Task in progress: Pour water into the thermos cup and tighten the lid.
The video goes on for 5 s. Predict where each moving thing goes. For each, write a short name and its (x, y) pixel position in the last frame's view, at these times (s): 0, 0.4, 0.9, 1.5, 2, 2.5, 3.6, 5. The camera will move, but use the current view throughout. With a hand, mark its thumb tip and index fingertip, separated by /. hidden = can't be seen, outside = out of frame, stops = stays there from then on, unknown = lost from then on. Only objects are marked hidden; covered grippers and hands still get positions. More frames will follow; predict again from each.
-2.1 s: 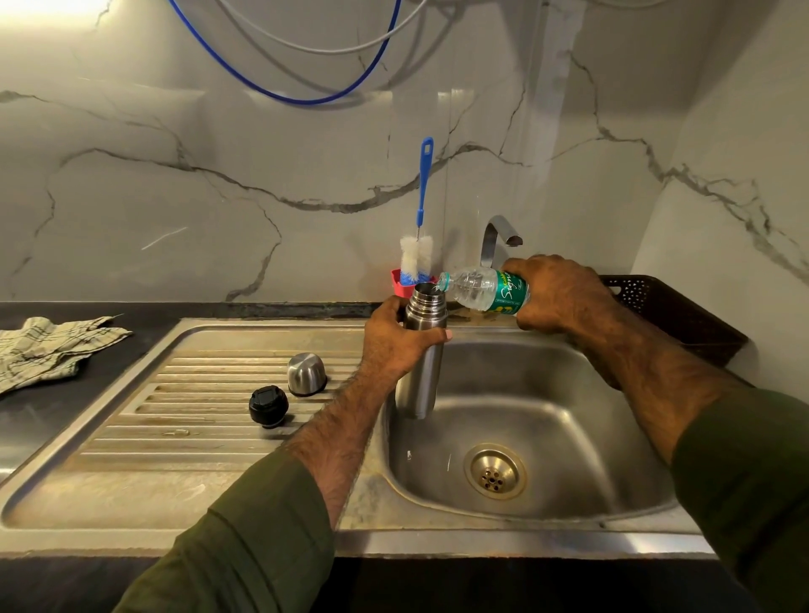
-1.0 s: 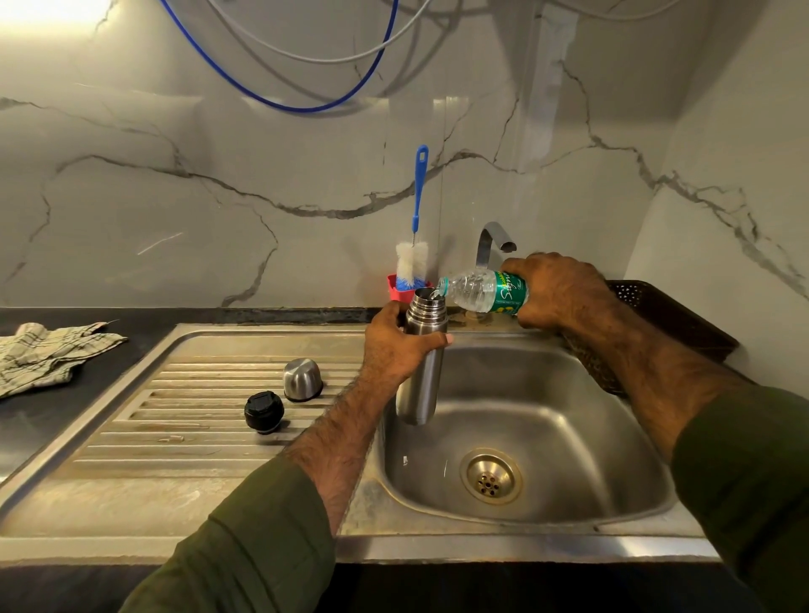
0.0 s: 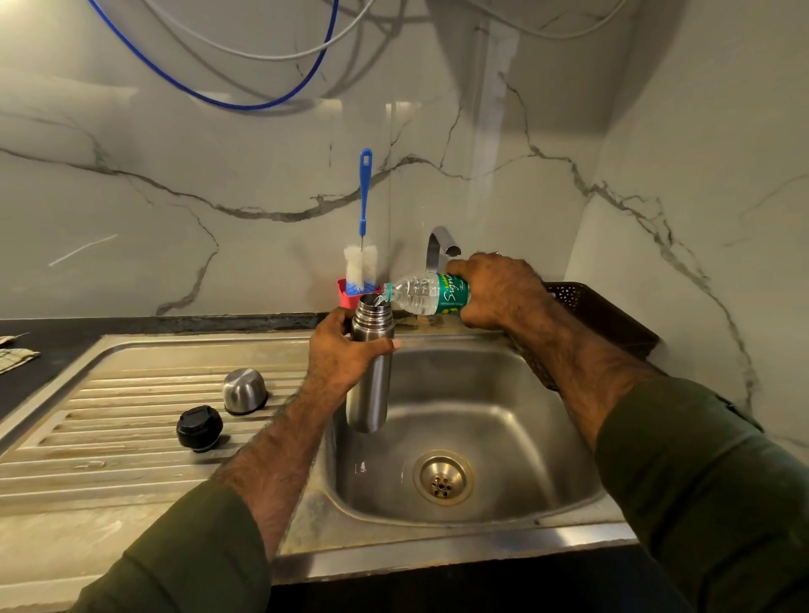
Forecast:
right hand: (455, 322)/(449, 275) (451, 320)/(450, 270) (452, 318)/(448, 270) (453, 317)/(449, 267) (454, 316)/(450, 265) (456, 315)/(449, 264) (453, 310)/(450, 263) (455, 305)/(444, 257)

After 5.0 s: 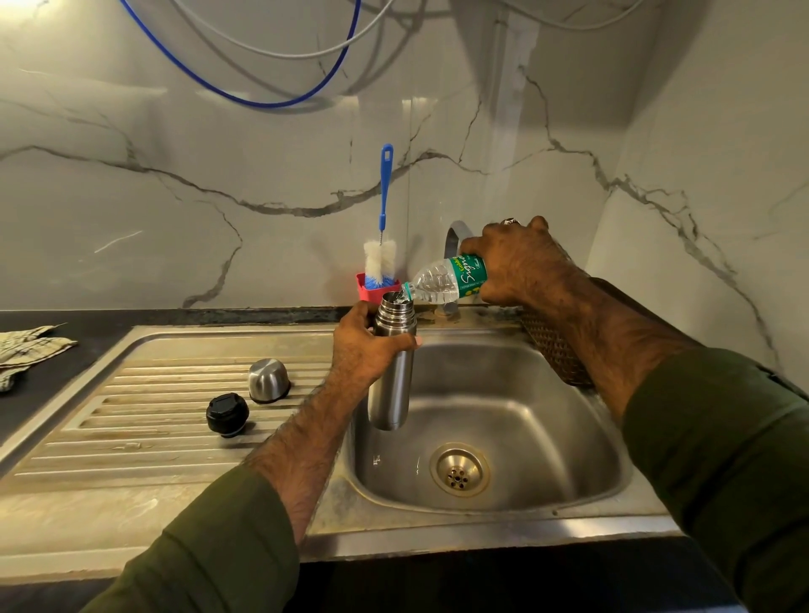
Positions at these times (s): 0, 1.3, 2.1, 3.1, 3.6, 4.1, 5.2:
stainless steel thermos body: (392, 364) (394, 372) (395, 377) (266, 303) (21, 399) (19, 430) outside
clear plastic bottle with green label: (470, 273) (453, 261) (424, 260) (341, 245) (132, 325) (134, 335) (254, 290)
left hand: (417, 339)/(385, 311) (423, 348)/(390, 317) (425, 352)/(391, 322) (284, 269)/(245, 243) (52, 350)/outside (41, 390)/outside (240, 263)/(216, 263)
right hand: (475, 298)/(464, 251) (476, 278)/(445, 232) (456, 279)/(410, 232) (331, 290)/(349, 246) (112, 376)/(143, 326) (117, 383)/(149, 331) (267, 333)/(285, 302)

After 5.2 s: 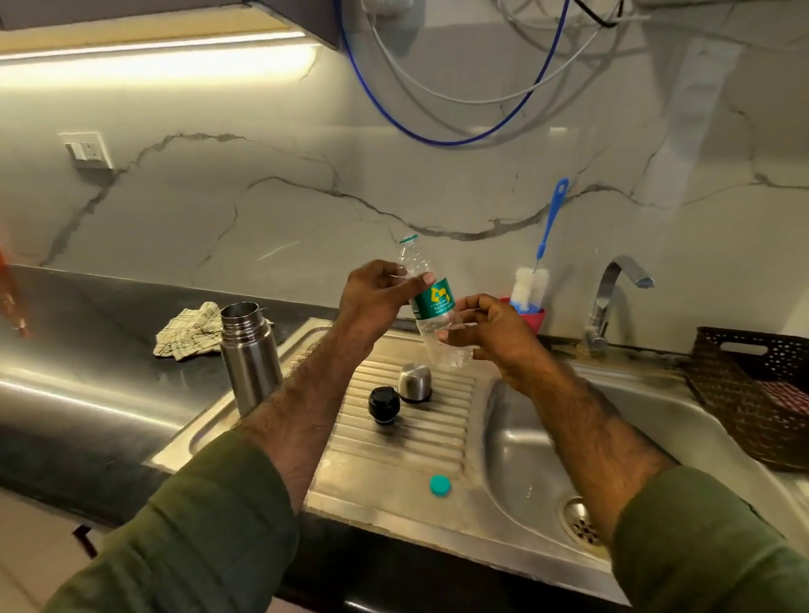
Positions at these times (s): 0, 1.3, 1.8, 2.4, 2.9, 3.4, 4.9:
stainless steel thermos body: (253, 361) (253, 361) (253, 361) (253, 361) (253, 361) (253, 361) (261, 380)
clear plastic bottle with green label: (432, 301) (433, 346) (441, 338) (386, 314) (351, 307) (345, 305) (349, 311)
black thermos stopper: (383, 404) (383, 404) (383, 404) (383, 404) (383, 404) (383, 404) (355, 376)
small teal bottle cap: (440, 485) (480, 291) (437, 282) (392, 273) (355, 271) (344, 267) (345, 267)
left hand: (427, 277)/(404, 275) (456, 331)/(449, 307) (471, 337)/(458, 303) (400, 308)/(376, 279) (369, 296)/(340, 281) (362, 301)/(322, 288) (285, 356)/(245, 352)
right hand: (439, 340)/(453, 315) (483, 300)/(477, 281) (487, 289)/(494, 311) (441, 303)/(445, 316) (402, 306)/(407, 315) (406, 305)/(411, 313) (339, 401)/(348, 369)

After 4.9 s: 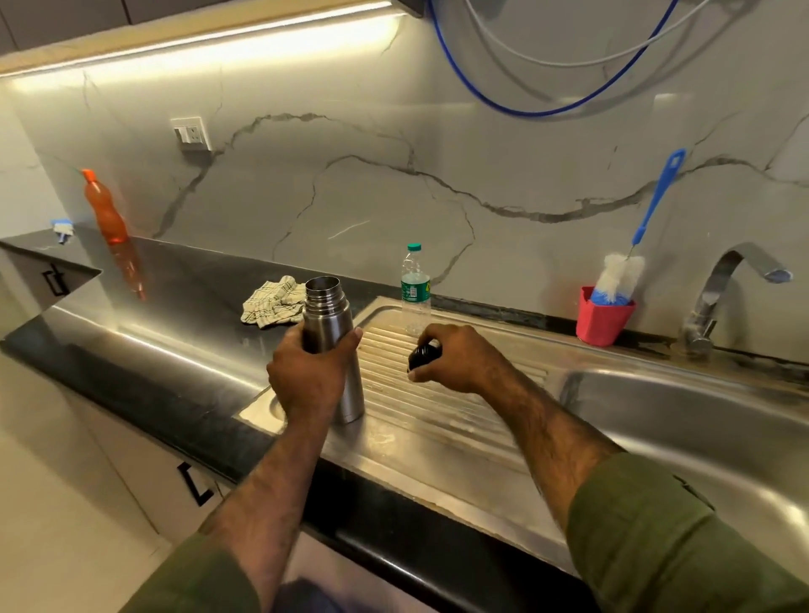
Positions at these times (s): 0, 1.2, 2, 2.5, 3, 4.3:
stainless steel thermos body: (335, 353) (586, 343) (600, 368) (593, 368) (595, 371) (582, 380)
black thermos stopper: (423, 356) (692, 259) (626, 272) (618, 273) (620, 288) hidden
left hand: (359, 331)/(323, 324) (627, 328)/(583, 307) (648, 346)/(601, 318) (637, 342)/(593, 318) (643, 347)/(598, 322) (646, 356)/(612, 329)
right hand: (407, 380)/(417, 349) (679, 279)/(700, 234) (632, 283)/(608, 258) (626, 276)/(604, 255) (589, 256)/(654, 277) (622, 265)/(657, 284)

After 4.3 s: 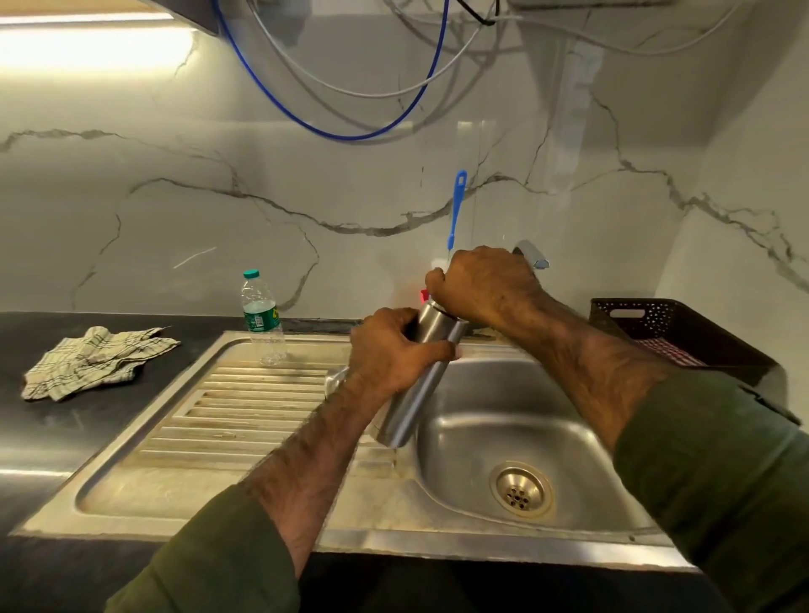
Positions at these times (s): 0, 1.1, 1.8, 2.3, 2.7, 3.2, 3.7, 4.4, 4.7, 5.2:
stainless steel thermos body: (420, 377) (320, 349) (281, 366) (415, 357) (444, 368) (416, 360) (429, 363) (422, 370) stops
black thermos stopper: hidden (350, 274) (280, 282) (416, 274) (450, 282) (421, 275) hidden hidden hidden hidden
steel thermos cup lid: (335, 382) (335, 382) (343, 367) (438, 246) (468, 243) (457, 236) (440, 279) (429, 289) (429, 292) (419, 283)
left hand: (459, 345)/(434, 327) (359, 325)/(331, 314) (307, 334)/(287, 322) (435, 330)/(417, 317) (467, 339)/(445, 322) (441, 333)/(419, 317) (454, 331)/(427, 310) (449, 342)/(422, 318) (444, 345)/(420, 321) (441, 335)/(420, 316)
right hand: (432, 270)/(462, 282) (399, 315)/(403, 322) (348, 375)/(347, 349) (458, 257)/(433, 223) (485, 250)/(453, 216) (465, 253)/(443, 211) (445, 281)/(411, 259) (433, 277)/(417, 265) (396, 250)/(459, 269) (401, 277)/(447, 268)

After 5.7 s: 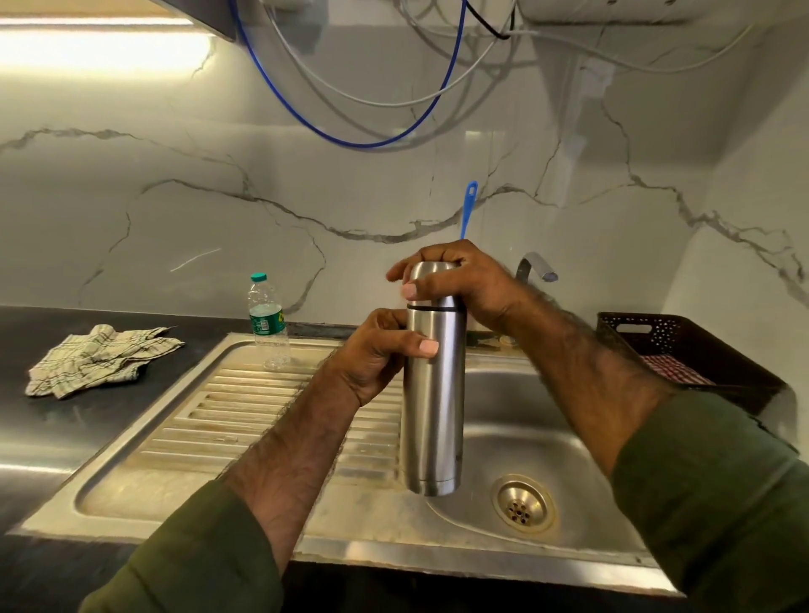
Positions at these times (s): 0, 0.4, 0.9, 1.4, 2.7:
stainless steel thermos body: (434, 396) (430, 373) (405, 363) (357, 330) (365, 318)
steel thermos cup lid: (435, 283) (437, 284) (411, 274) (359, 253) (358, 267)
left hand: (435, 352)/(446, 341) (460, 339)/(444, 328) (406, 334)/(387, 305) (367, 342)/(366, 312) (383, 321)/(356, 287)
right hand: (401, 293)/(400, 283) (410, 268)/(422, 269) (385, 270)/(402, 272) (332, 259)/(344, 246) (340, 279)/(348, 260)

